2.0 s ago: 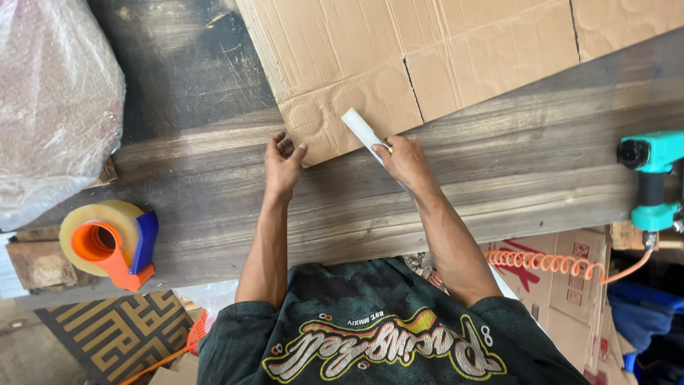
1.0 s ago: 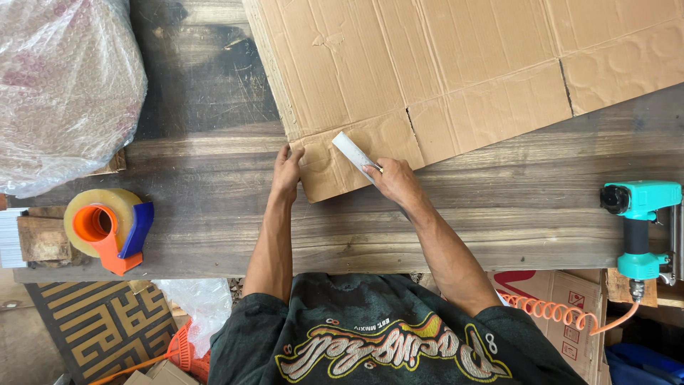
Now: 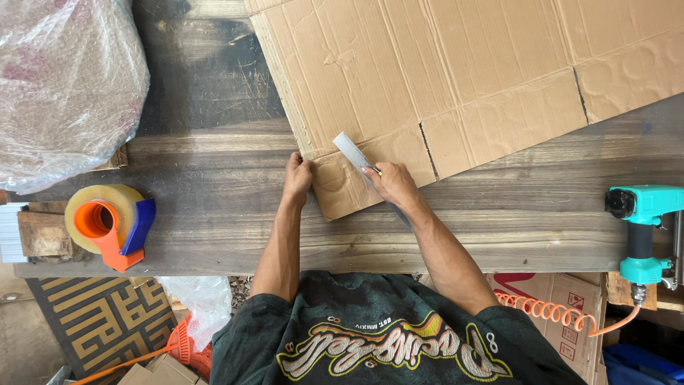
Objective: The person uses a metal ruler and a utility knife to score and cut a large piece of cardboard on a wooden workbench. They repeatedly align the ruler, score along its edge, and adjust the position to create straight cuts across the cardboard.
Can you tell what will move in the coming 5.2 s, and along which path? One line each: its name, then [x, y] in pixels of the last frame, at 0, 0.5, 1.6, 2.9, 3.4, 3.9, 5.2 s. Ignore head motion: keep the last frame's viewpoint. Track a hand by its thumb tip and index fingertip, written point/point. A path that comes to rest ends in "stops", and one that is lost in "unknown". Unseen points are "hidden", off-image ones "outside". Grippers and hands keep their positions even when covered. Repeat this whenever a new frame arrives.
large flattened cardboard sheet: [460, 62] [460, 65] [460, 69] [443, 70] [436, 65] [433, 59] [394, 61]
long metal ruler: [403, 217] [403, 219] [400, 222] [409, 227] [414, 230] [419, 230] [417, 237]
yellow and black utility knife: [377, 171] [376, 172] [374, 175] [382, 171] [388, 171] [399, 167] [399, 167]
left hand: [312, 162]/[312, 158] [307, 152]/[309, 152] [303, 134]/[299, 128] [345, 174]/[329, 132] [316, 157]/[299, 131] [366, 154]/[352, 120] [369, 146]/[347, 119]
right hand: [367, 169]/[377, 182] [366, 170]/[376, 181] [363, 172]/[375, 185] [371, 168]/[382, 181] [377, 167]/[388, 181] [387, 160]/[397, 176] [388, 161]/[395, 177]

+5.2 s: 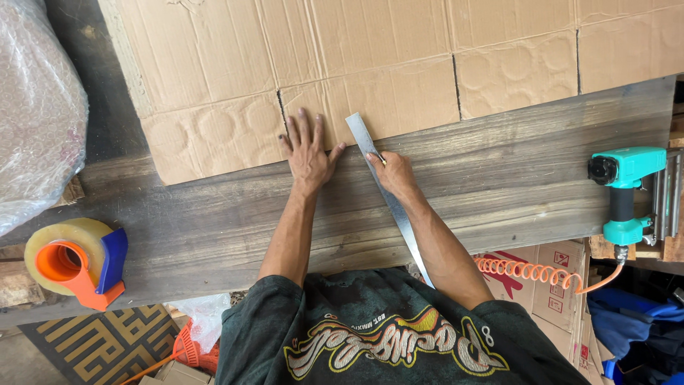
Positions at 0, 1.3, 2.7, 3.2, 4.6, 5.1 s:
large flattened cardboard sheet: [363, 43] [349, 40] stops
long metal ruler: [407, 230] [375, 199] [413, 116] [361, 115] [329, 109] [317, 108]
yellow and black utility knife: [382, 159] [356, 160] [240, 127] [246, 134] [230, 140] [224, 140]
left hand: [347, 143]/[320, 115] [335, 154]/[319, 132] [236, 162]/[209, 156] [209, 162]/[183, 145] [176, 134]/[132, 124] [178, 134]/[133, 125]
right hand: [369, 154]/[378, 170] [344, 161]/[356, 167] [236, 144]/[252, 133] [217, 137]/[226, 126] [203, 137]/[205, 137] [195, 136]/[203, 140]

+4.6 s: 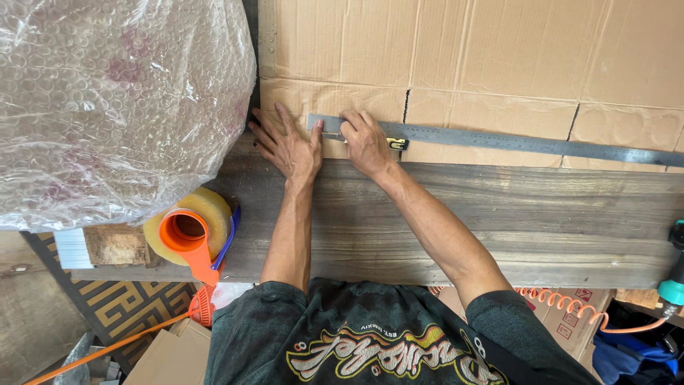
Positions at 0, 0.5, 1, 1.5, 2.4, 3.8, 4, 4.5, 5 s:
long metal ruler: [502, 141] [496, 139] [498, 137] [495, 133] [482, 130] [478, 129] [480, 129] [480, 129] [485, 130]
left hand: [320, 124]/[278, 103] [322, 123]/[279, 104] [321, 122]/[278, 103] [321, 122]/[278, 102] [322, 123]/[277, 100] [323, 123]/[277, 95] [323, 124]/[277, 96] [323, 124]/[277, 96] [323, 123]/[296, 97]
right hand: [344, 131]/[346, 131] [343, 131]/[346, 135] [342, 130]/[345, 135] [340, 128]/[346, 134] [341, 130]/[345, 135] [338, 131]/[346, 134] [338, 132]/[346, 135] [340, 132]/[347, 135] [356, 129]/[365, 131]

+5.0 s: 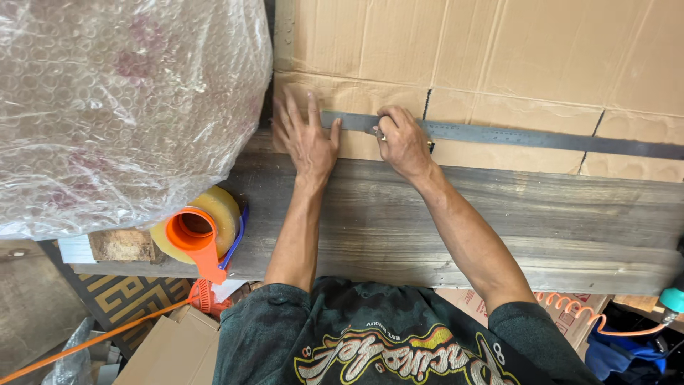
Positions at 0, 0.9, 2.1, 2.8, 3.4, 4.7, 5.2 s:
long metal ruler: [513, 136] [603, 140] [571, 145] [574, 146] stops
yellow and black utility knife: [401, 139] [564, 167] [604, 170] [564, 182] [558, 184] stops
left hand: [339, 120]/[313, 91] [519, 166]/[526, 148] [527, 165]/[529, 147] [531, 162]/[534, 146] [542, 161]/[538, 147] [531, 163]/[538, 146] [535, 162]/[537, 146]
right hand: [374, 127]/[383, 130] [560, 167]/[563, 157] [571, 163]/[578, 152] [556, 158]/[560, 148] [554, 158]/[555, 150] stops

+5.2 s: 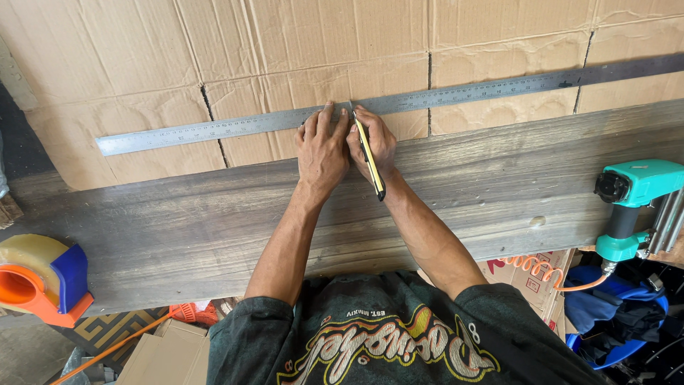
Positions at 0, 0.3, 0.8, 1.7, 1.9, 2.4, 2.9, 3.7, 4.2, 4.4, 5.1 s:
long metal ruler: [390, 104] [389, 104] [389, 104] [404, 103] [373, 108] [379, 106] [379, 105] [379, 106] [379, 105] [381, 106] [392, 110]
yellow and black utility knife: [369, 154] [365, 155] [367, 152] [375, 116] [415, 94] [407, 94] [405, 93] [404, 95] [407, 94] [407, 95] [382, 138]
right hand: [354, 123]/[355, 116] [351, 123]/[352, 116] [354, 124]/[352, 115] [354, 107]/[355, 100] [371, 91]/[370, 80] [365, 104]/[362, 92] [364, 103]/[360, 92] [367, 105]/[360, 94] [370, 104]/[364, 95] [369, 105]/[363, 95] [361, 129]/[371, 106]

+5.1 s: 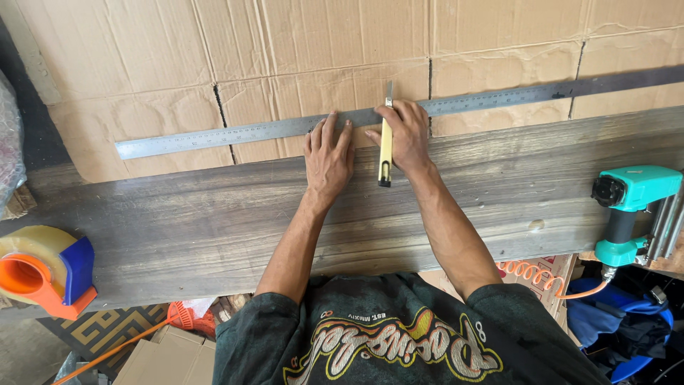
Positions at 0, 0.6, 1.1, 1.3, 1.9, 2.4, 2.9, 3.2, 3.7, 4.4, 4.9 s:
long metal ruler: [395, 112] [414, 126] [409, 150] [408, 175] [326, 200] [326, 208] [339, 209] [351, 215] [361, 255] [369, 273] [372, 272]
yellow and black utility knife: [386, 139] [367, 141] [353, 169] [345, 189] [324, 226] [334, 216] [338, 216] [347, 226] [355, 189] [353, 200] [354, 202]
left hand: [353, 145]/[350, 124] [332, 145]/[307, 126] [317, 145]/[294, 135] [314, 153]/[289, 136] [322, 173]/[304, 127] [332, 169]/[309, 120] [344, 165]/[330, 118] [352, 168]/[341, 126] [346, 174]/[351, 168] [351, 179]/[352, 132] [355, 180]/[353, 130]
right hand: [366, 131]/[375, 109] [356, 141]/[368, 121] [343, 158]/[353, 142] [334, 174]/[344, 157] [317, 215]/[332, 202] [328, 205]/[341, 191] [332, 209]/[347, 191] [345, 216]/[361, 205] [351, 170]/[360, 162] [351, 181]/[352, 176] [348, 184]/[351, 179]

